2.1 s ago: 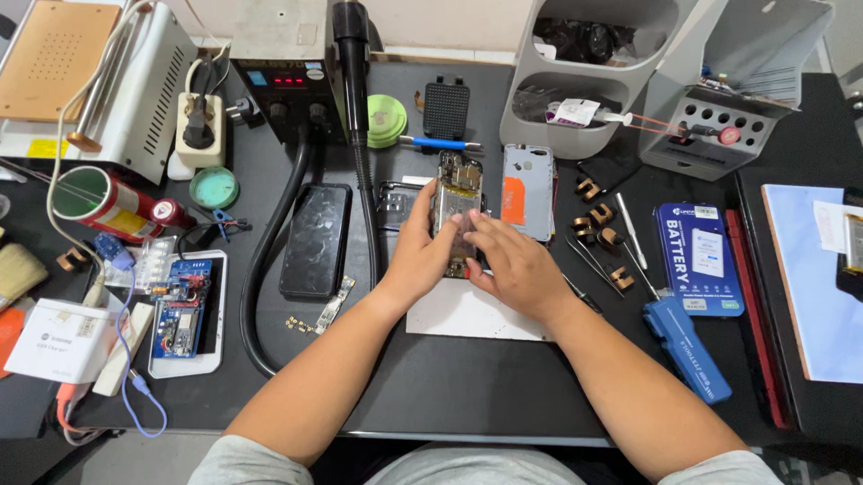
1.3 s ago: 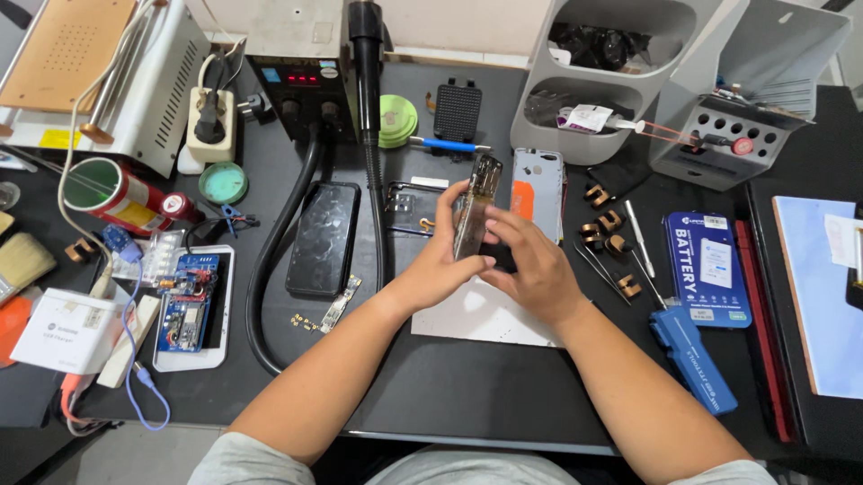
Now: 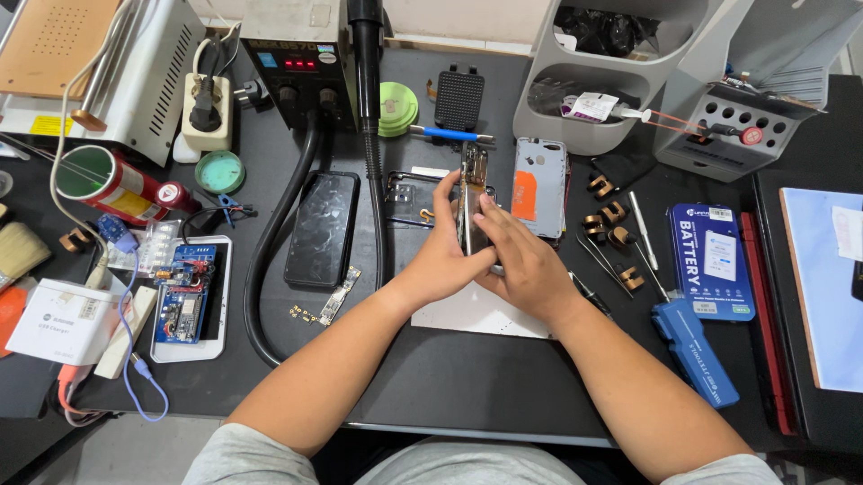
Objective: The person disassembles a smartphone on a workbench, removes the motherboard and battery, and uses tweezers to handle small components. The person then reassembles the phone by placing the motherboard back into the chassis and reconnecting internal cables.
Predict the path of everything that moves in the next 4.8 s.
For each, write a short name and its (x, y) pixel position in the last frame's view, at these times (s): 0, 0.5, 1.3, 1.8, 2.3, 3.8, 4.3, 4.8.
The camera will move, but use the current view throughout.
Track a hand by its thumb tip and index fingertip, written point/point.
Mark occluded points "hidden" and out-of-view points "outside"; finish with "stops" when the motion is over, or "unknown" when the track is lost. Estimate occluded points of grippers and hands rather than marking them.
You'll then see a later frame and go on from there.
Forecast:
opened smartphone chassis with screen: (471, 202) (468, 201) (469, 200) (431, 182) (416, 174) (438, 187) (437, 188) (445, 189)
silver phone battery with yellow tape: (472, 218) (476, 217) (513, 216) (524, 225) (511, 222) (536, 216) (535, 222) (517, 229)
left hand: (490, 250)/(458, 169) (494, 246)/(454, 168) (493, 238)/(453, 163) (439, 189)/(419, 143) (428, 184)/(407, 137) (445, 190)/(429, 147) (442, 192)/(429, 150) (449, 194)/(437, 152)
right hand: (471, 269)/(481, 215) (488, 250)/(489, 208) (508, 235)/(523, 198) (521, 233)/(543, 232) (509, 240)/(528, 239) (527, 225)/(545, 223) (502, 241)/(543, 221) (492, 247)/(527, 232)

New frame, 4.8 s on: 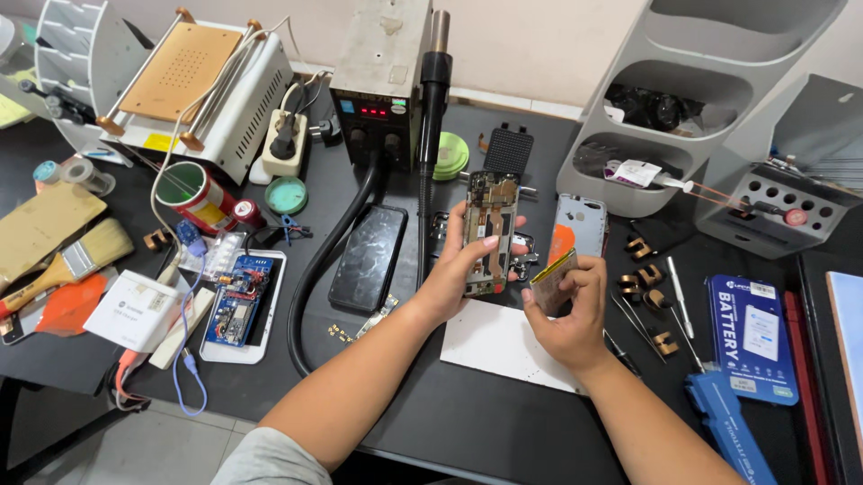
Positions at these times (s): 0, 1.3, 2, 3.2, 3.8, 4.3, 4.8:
opened smartphone chassis with screen: (488, 233) (492, 236) (491, 236) (476, 220) (437, 215) stops
silver phone battery with yellow tape: (553, 279) (563, 279) (564, 281) (565, 281) (571, 284) (615, 294) (641, 293)
left hand: (492, 239)/(484, 199) (495, 241)/(490, 198) (495, 241)/(489, 200) (448, 208)/(470, 185) (400, 196)/(462, 183) stops
right hand: (526, 293)/(563, 282) (532, 301)/(571, 285) (533, 306)/(572, 287) (535, 305)/(573, 287) (542, 304)/(581, 287) (602, 322)/(627, 282) (622, 312)/(672, 280)

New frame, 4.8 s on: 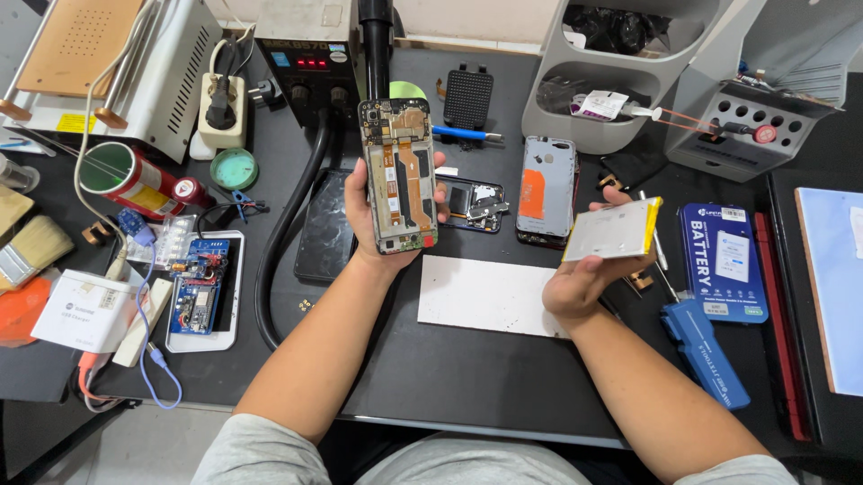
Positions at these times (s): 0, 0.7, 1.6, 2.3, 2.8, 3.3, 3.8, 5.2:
opened smartphone chassis with screen: (401, 175) (376, 165) (371, 163) (363, 162) (375, 163) (460, 191) (463, 196) (467, 208)
silver phone battery with yellow tape: (612, 230) (573, 217) (526, 208) (439, 198) (439, 201) hidden hidden (427, 192)
left hand: (357, 159)/(423, 138) (331, 151)/(393, 120) (326, 148)/(389, 117) (315, 141)/(379, 109) (327, 144)/(394, 116) (430, 170)/(487, 162) (434, 175)/(472, 177) (443, 176)/(494, 176)
right hand: (594, 253)/(642, 214) (540, 243)/(589, 211) (512, 239)/(534, 203) (436, 227)/(429, 195) (438, 230)/(430, 198) (508, 232)/(520, 214) (484, 250)/(507, 216) (500, 236)/(523, 200)

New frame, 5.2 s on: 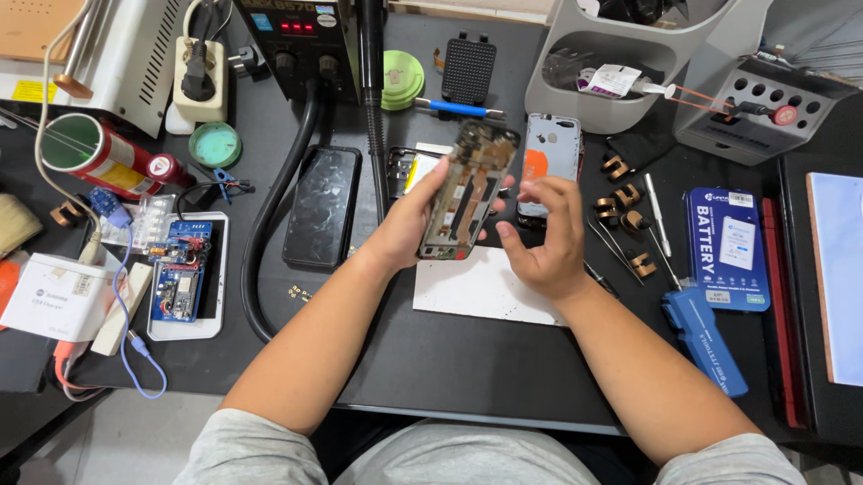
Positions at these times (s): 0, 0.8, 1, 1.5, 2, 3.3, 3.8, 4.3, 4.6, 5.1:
opened smartphone chassis with screen: (467, 191) (475, 208) (457, 179) (453, 200) (469, 221) (441, 187) (437, 177) (451, 192) (465, 219) (475, 240)
left hand: (442, 157)/(496, 157) (461, 173)/(500, 161) (425, 144)/(480, 135) (445, 155)/(467, 144) (474, 181)/(487, 163) (428, 147)/(443, 132) (414, 145)/(432, 126) (444, 159)/(462, 145) (465, 175)/(483, 178) (467, 193)/(496, 196)
right hand: (501, 221)/(527, 184) (513, 213)/(539, 176) (491, 234)/(507, 200) (490, 231)/(500, 208) (500, 221)/(521, 190) (496, 219)/(509, 198) (481, 231)/(489, 221) (480, 240)/(498, 208) (489, 234)/(518, 192) (506, 218)/(521, 185)

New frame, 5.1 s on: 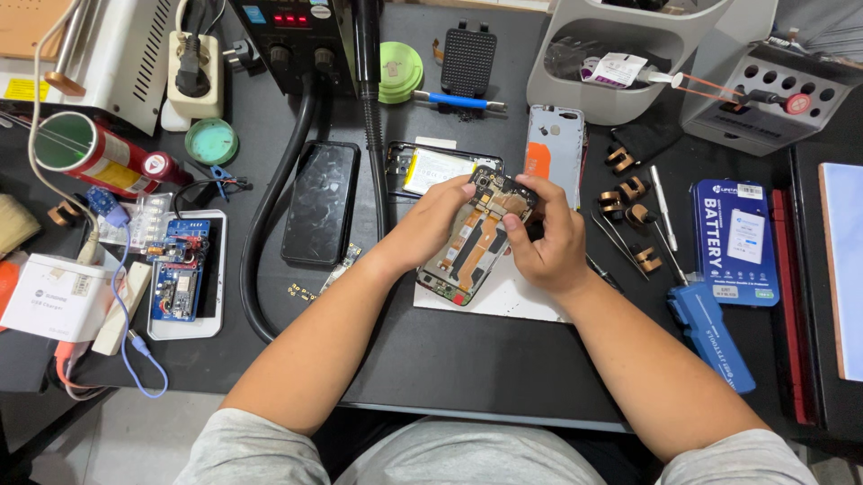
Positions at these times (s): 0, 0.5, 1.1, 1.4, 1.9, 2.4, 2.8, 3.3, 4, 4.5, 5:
opened smartphone chassis with screen: (476, 236) (474, 237) (468, 227) (475, 225) (464, 183) (447, 210) (441, 202) (454, 195) (428, 145) (393, 122) (401, 127)
left hand: (467, 187)/(498, 191) (468, 180)/(495, 197) (457, 164)/(488, 183) (458, 166)/(490, 182) (424, 147)/(458, 138) (396, 141)/(481, 145) (403, 135)/(469, 153) (439, 151)/(436, 138) (421, 154)/(427, 108) (356, 126)/(392, 80) (360, 127)/(401, 88)
right hand: (508, 213)/(523, 179) (505, 215)/(518, 178) (500, 215)/(507, 183) (507, 209)/(528, 170) (493, 236)/(516, 204) (463, 290)/(472, 245) (468, 263)/(485, 218) (470, 267)/(487, 205) (502, 223)/(533, 184) (460, 226)/(471, 172) (445, 207)/(448, 151)

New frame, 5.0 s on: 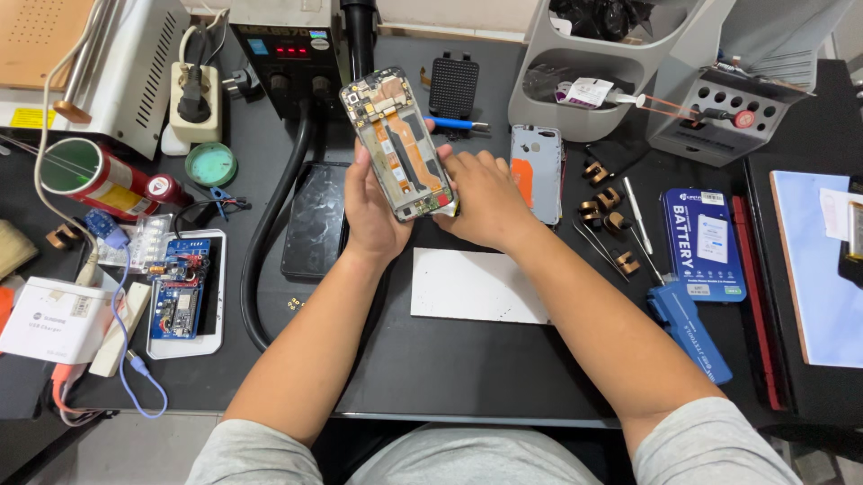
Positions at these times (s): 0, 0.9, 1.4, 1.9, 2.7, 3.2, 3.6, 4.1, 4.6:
opened smartphone chassis with screen: (396, 145) (438, 170) (446, 181) (446, 189) (444, 182) (440, 180) (435, 176) (449, 174) (437, 165)
left hand: (359, 146)/(396, 111) (425, 170)/(429, 134) (436, 177)/(441, 147) (439, 174)/(449, 155) (427, 167)/(442, 147) (425, 169)/(436, 144) (421, 169)/(428, 140) (469, 218)/(448, 140) (462, 212)/(430, 133)
right hand: (438, 220)/(439, 168) (468, 233)/(470, 223) (469, 244)/(460, 230) (460, 255)/(460, 241) (448, 255)/(458, 228) (452, 251)/(455, 229) (459, 234)/(464, 222) (476, 219)/(486, 210) (471, 228)/(478, 216)

